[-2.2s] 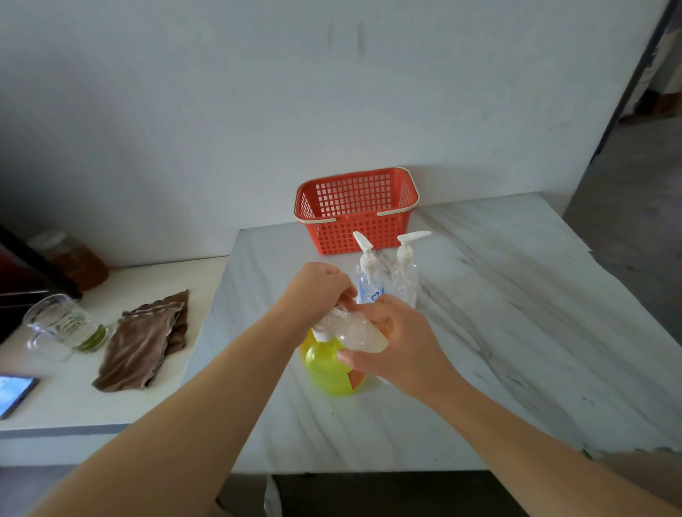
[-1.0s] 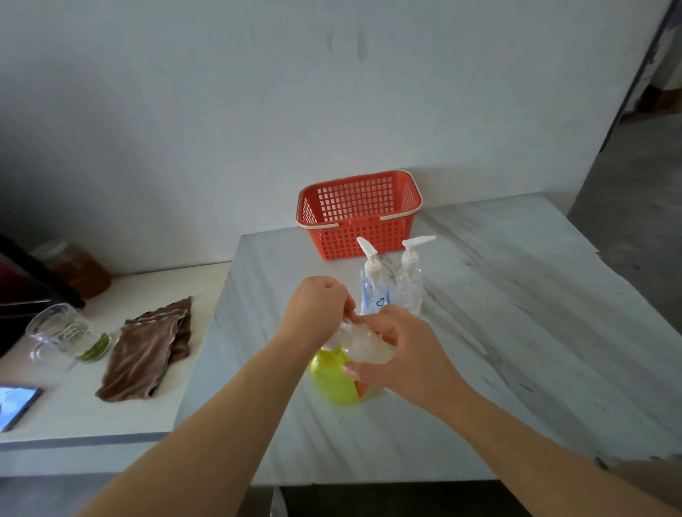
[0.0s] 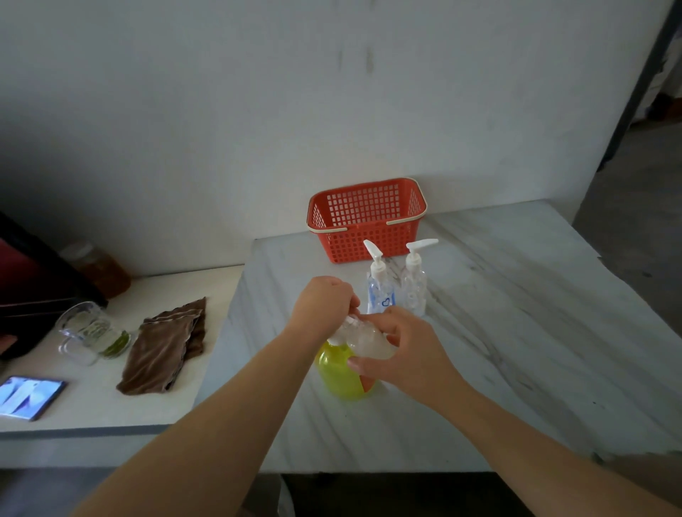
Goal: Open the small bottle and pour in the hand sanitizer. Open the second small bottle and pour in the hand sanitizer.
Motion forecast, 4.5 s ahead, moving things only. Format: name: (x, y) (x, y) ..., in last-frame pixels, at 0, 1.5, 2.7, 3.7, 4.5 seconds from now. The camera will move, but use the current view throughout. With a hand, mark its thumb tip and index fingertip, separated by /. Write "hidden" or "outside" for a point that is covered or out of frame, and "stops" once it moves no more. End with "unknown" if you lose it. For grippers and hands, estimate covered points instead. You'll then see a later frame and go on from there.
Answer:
yellow hand sanitizer pump bottle: (343, 368) (312, 335) (286, 335) stops
small clear plastic bottle: (372, 342) (356, 335) (416, 331) (435, 337) (424, 365)
white pump cap with dip tube: hidden (358, 315) (358, 315) hidden (329, 262)
left hand: (346, 300)/(361, 305) (328, 363)/(316, 308) (353, 337)/(373, 309) (373, 375)/(383, 362) (349, 269)/(336, 255)
right hand: (349, 363)/(347, 319) (335, 347)/(336, 314) (393, 344)/(413, 314) (410, 347)/(432, 318) (397, 373)/(422, 343)

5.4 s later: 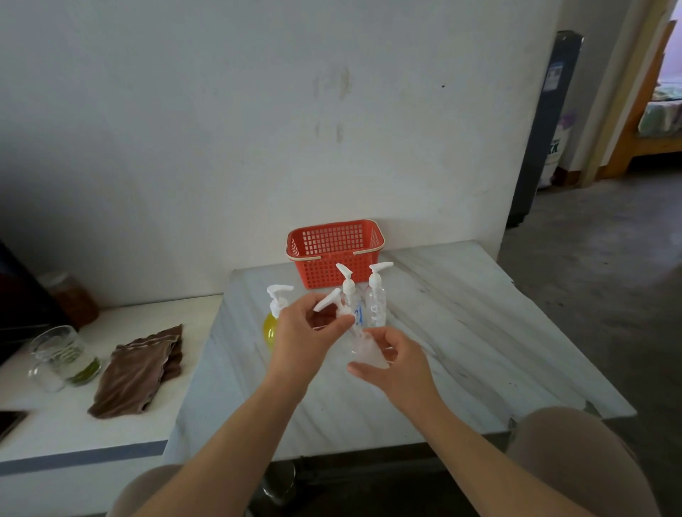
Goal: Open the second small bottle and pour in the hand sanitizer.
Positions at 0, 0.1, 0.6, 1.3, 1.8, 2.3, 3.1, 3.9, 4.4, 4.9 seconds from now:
small clear plastic bottle: (369, 357) (367, 357) (358, 354) (355, 347) (358, 348) (353, 345) (356, 345) (359, 347) (360, 346) (353, 347)
left hand: (352, 316)/(345, 304) (355, 323)/(349, 310) (349, 329)/(337, 298) (350, 312)/(345, 301) (347, 311)/(350, 304) (342, 305)/(341, 295) (357, 298)/(339, 294) (350, 305)/(356, 302) stops
right hand: (344, 360)/(362, 334) (342, 359)/(360, 335) (335, 360)/(351, 334) (333, 353)/(346, 328) (332, 351)/(350, 321) (329, 347)/(344, 318) (324, 344)/(346, 319) (331, 346)/(350, 319) (331, 347)/(350, 319) (320, 347)/(344, 325)

